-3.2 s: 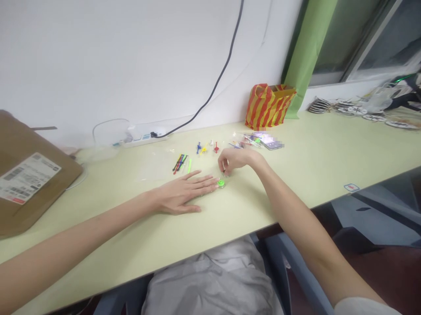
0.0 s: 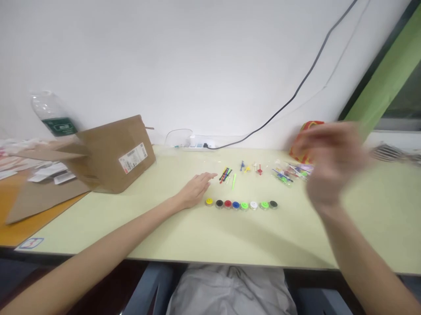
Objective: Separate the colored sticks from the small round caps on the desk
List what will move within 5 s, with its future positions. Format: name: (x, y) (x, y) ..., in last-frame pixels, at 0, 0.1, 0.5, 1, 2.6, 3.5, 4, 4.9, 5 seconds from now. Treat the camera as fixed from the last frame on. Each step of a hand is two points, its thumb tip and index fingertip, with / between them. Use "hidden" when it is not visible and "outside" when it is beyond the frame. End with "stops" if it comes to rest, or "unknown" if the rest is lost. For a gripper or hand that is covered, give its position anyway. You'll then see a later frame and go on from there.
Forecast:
yellow stick: (249, 167) (249, 167) (249, 167) (249, 167) hidden (245, 177) (226, 173) (232, 177) (238, 173)
yellow round cap: (248, 170) (248, 170) (248, 170) (248, 170) (251, 170) (244, 179) (224, 173) (214, 181) (212, 182)
left hand: (210, 184)/(219, 177) (213, 180)/(222, 175) (207, 183)/(224, 181) (222, 182)/(232, 178) (220, 178)/(226, 165) (220, 179)/(225, 176) (231, 186)/(229, 178) (219, 181)/(221, 185) (218, 179)/(219, 182)

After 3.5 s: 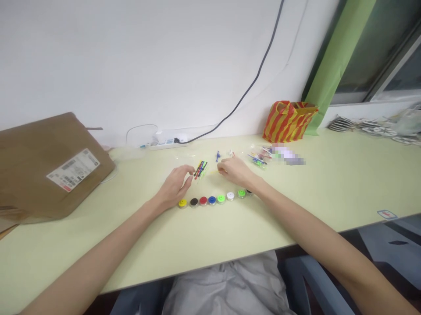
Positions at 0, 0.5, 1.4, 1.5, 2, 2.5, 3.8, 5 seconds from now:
yellow stick: (220, 170) (196, 171) (199, 174) (207, 169) (203, 175) stops
yellow round cap: (220, 171) (194, 171) (183, 183) (182, 184) (192, 179) (201, 179) (257, 182) (259, 193)
left hand: (191, 178)/(196, 173) (203, 184)/(200, 175) (188, 181)/(192, 185) (188, 178)/(190, 182) (196, 182)/(194, 180) (203, 190)/(198, 181) (190, 179)/(196, 169) (184, 179)/(191, 177)
right hand: (222, 170)/(221, 174) (201, 175)/(201, 177) (198, 182)/(202, 181) (204, 169)/(208, 171) (206, 168)/(204, 158) (200, 176)/(201, 180) (262, 187)/(261, 185) (260, 191)/(260, 191)

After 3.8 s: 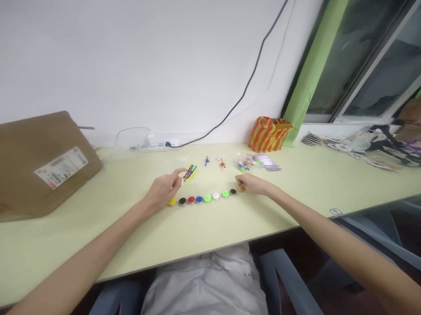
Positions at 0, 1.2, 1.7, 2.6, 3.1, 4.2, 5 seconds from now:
red stick: (222, 162) (222, 162) (222, 162) (191, 166) (191, 180) (199, 169) hidden
red round cap: (222, 164) (222, 164) (222, 164) (190, 170) (190, 177) (176, 185) (181, 181)
left hand: (180, 179)/(187, 171) (174, 179)/(181, 178) (173, 179)/(179, 180) (191, 176)/(196, 163) (189, 181)/(190, 182) (186, 181)/(184, 181) (192, 185)/(186, 184)
right hand: (244, 190)/(243, 187) (242, 193)/(242, 193) (236, 182)/(237, 183) (191, 171)/(191, 169) (188, 177)/(191, 178) (197, 166)/(197, 169) (195, 172)/(194, 161)

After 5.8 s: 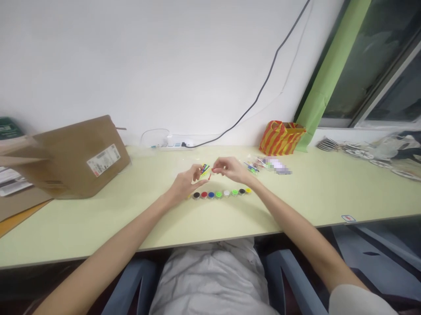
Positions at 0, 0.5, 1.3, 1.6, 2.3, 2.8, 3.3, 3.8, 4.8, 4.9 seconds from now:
red round cap: (213, 171) (256, 190) (257, 191) (258, 189) (257, 187) (256, 187) (252, 189) stops
blue stick: (219, 161) (219, 161) (219, 161) (219, 161) (219, 161) (219, 161) (219, 161) (219, 161) (210, 152) (204, 164)
blue round cap: (220, 161) (220, 161) (220, 161) (220, 161) (220, 161) (220, 161) (220, 161) (220, 161) (210, 152) (203, 167)
left hand: (207, 181)/(203, 172) (200, 175)/(203, 168) (231, 192)/(232, 187) (236, 194)/(233, 192) (246, 196)/(242, 191) (249, 194)/(246, 190) (243, 193)/(244, 193) (242, 195)/(246, 194) (198, 160)/(203, 161) (199, 163)/(204, 160)
right hand: (213, 171)/(214, 172) (259, 192)/(259, 191) (257, 194)/(258, 190) (253, 196)/(258, 190) (252, 195)/(256, 190) (254, 194)/(256, 191) (251, 196)/(254, 192) (247, 193)/(247, 188) (213, 154)/(205, 152) (208, 165)/(201, 166)

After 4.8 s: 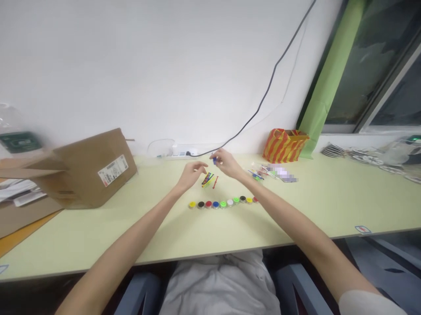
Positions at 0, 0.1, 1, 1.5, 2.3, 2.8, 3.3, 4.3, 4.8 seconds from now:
blue stick: (215, 161) (209, 173) (218, 184) (213, 175) (217, 183) (227, 175) (221, 177) (211, 180) (213, 179)
blue round cap: (215, 161) (209, 176) (214, 180) (212, 175) (214, 182) (212, 181) (210, 180) (202, 176) (214, 180)
left hand: (203, 169)/(208, 169) (205, 172)/(209, 169) (215, 183)/(213, 182) (211, 179)/(213, 175) (215, 187)/(216, 184) (203, 177)/(204, 169) (210, 184)/(212, 180) (207, 181)/(206, 179) (218, 185)/(214, 182)
right hand: (218, 162)/(211, 161) (213, 174)/(206, 175) (218, 177)/(211, 179) (214, 178)/(213, 173) (213, 180)/(216, 182) (226, 171)/(226, 174) (225, 181)/(220, 169) (212, 174)/(207, 174) (217, 181)/(216, 182)

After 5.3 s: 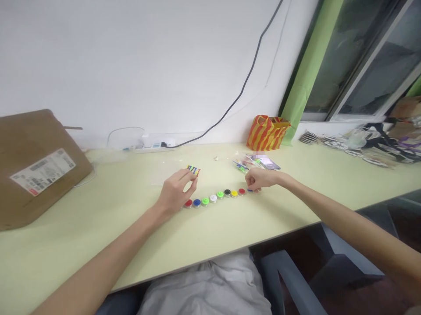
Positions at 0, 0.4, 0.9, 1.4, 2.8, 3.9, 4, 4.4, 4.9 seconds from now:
white stick: (216, 158) (216, 158) (216, 158) (216, 158) (205, 147) (196, 174) (194, 175) (195, 177) (199, 173)
white round cap: (216, 158) (216, 158) (216, 158) (216, 158) (206, 148) (194, 176) stops
right hand: (252, 191)/(256, 189) (252, 194)/(256, 189) (252, 193)/(257, 189) (249, 194)/(257, 189) (209, 149)/(208, 151) (194, 175)/(198, 175) (194, 176)/(197, 175) (193, 180)/(199, 183) (192, 168)/(194, 168)

